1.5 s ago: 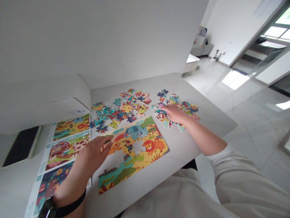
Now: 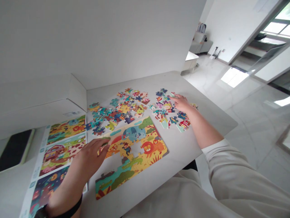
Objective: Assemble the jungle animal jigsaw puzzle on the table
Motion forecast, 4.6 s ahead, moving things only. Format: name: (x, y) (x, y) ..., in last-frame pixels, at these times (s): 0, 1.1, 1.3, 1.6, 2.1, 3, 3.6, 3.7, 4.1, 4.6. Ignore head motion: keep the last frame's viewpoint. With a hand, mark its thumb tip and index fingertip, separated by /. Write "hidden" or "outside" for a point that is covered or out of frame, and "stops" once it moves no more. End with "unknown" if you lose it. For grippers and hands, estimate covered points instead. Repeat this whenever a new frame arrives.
red puzzle piece with white markings: (184, 125) (184, 125) (184, 125) (184, 125) (184, 125) (184, 125) (184, 125) (184, 121) (183, 116) (183, 116)
navy and orange puzzle piece: hidden (186, 102) (193, 105) (194, 107) (199, 106) stops
right hand: (176, 103)/(170, 98) (185, 103)/(182, 102) (191, 106)/(189, 105) (191, 112)/(193, 112) (197, 109)/(197, 108) (181, 114)/(183, 112) (188, 119)/(187, 114) (185, 123)/(184, 118) (183, 115)/(184, 115) (181, 125)/(182, 120)

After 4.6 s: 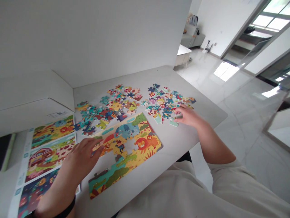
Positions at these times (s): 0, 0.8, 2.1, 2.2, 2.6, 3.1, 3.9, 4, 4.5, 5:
red puzzle piece with white markings: (175, 111) (153, 112) hidden hidden hidden hidden hidden hidden hidden hidden
right hand: (175, 119)/(175, 115) (153, 118)/(151, 112) (138, 122)/(134, 116) (138, 123)/(134, 118) (139, 124)/(134, 118) (139, 124)/(134, 118) (140, 123)/(135, 118) (140, 123)/(135, 118) (136, 117)/(132, 113) (112, 117)/(107, 113)

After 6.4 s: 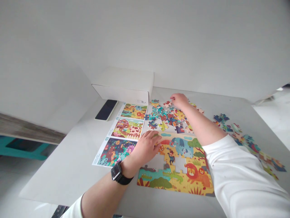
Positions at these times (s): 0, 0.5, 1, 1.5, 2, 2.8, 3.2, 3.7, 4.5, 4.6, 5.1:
red-orange puzzle piece: hidden hidden hidden hidden hidden hidden (167, 109) (166, 111) (160, 128) stops
yellow-green puzzle piece: hidden hidden (155, 106) (167, 103) (165, 103) hidden hidden hidden hidden hidden hidden
left hand: (159, 143)/(162, 139) (159, 144)/(163, 140) (160, 145)/(163, 140) (160, 145)/(163, 140) (161, 146)/(163, 141) (160, 146)/(163, 140) (160, 146)/(163, 141) (160, 144)/(162, 139) (159, 131)/(155, 133) stops
right hand: (173, 100)/(170, 99) (162, 110)/(159, 106) (155, 112)/(155, 109) (167, 100)/(165, 100) (163, 113)/(161, 108) (163, 110)/(161, 110) (165, 104)/(164, 106) (163, 110)/(161, 111) (159, 122)/(161, 123) (161, 125)/(162, 124) (161, 125)/(160, 123)

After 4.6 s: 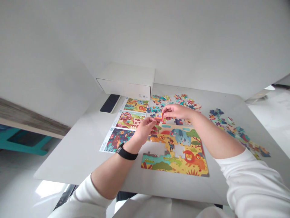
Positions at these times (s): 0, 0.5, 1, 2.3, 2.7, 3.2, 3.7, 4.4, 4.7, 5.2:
red-orange puzzle piece: (160, 118) (159, 117) (162, 111) hidden hidden hidden hidden hidden hidden hidden
yellow, green and orange puzzle piece: hidden hidden hidden hidden (172, 97) (171, 111) (163, 122) (167, 128) (169, 128) (170, 128)
left hand: (159, 120)/(155, 123) (160, 120)/(155, 122) (164, 125)/(160, 124) (165, 127)/(162, 126) (164, 125)/(161, 125) (163, 121)/(160, 122) (164, 124)/(158, 124) (167, 130)/(162, 129) (167, 128)/(162, 131) (168, 129)/(163, 133)
right hand: (162, 116)/(162, 116) (162, 116)/(161, 115) (163, 110)/(164, 110) (174, 108)/(173, 104) (174, 102)/(176, 101) (173, 113)/(177, 113) (168, 119)/(166, 117) (171, 127)/(172, 127) (173, 127)/(174, 128) (173, 127)/(174, 128)

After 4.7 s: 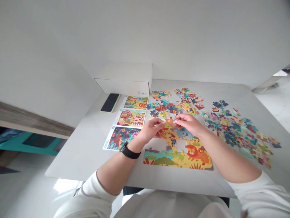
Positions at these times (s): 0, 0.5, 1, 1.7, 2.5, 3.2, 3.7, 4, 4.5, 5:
yellow, green and orange puzzle piece: (169, 124) (171, 123) (171, 123) (172, 125) (173, 126) (182, 115) (177, 96) hidden hidden hidden
left hand: (167, 123)/(162, 126) (168, 124)/(163, 128) (168, 125)/(163, 128) (169, 128)/(167, 131) (168, 129)/(166, 131) (172, 138)/(173, 137) (170, 137)/(172, 136) stops
right hand: (173, 122)/(175, 123) (174, 122)/(175, 123) (177, 118)/(179, 120) (175, 123)/(177, 126) (176, 125)/(176, 125) (183, 114)/(185, 114) (176, 97)/(176, 97) (167, 96)/(167, 96) (160, 98)/(159, 99) (181, 105)/(180, 101)

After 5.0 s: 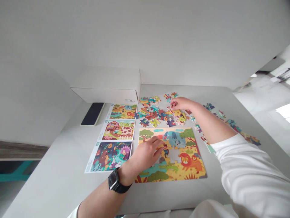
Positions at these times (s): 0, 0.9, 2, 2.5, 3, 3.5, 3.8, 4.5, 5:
dark blue puzzle piece: hidden (163, 114) (164, 105) (161, 107) hidden hidden hidden hidden hidden
right hand: (172, 110)/(170, 106) (165, 113)/(165, 110) (165, 108)/(163, 106) (166, 114)/(160, 114) (181, 108)/(179, 105) (185, 110)/(185, 106) (175, 110)/(173, 107) (179, 110)/(174, 107) (181, 113)/(171, 111)

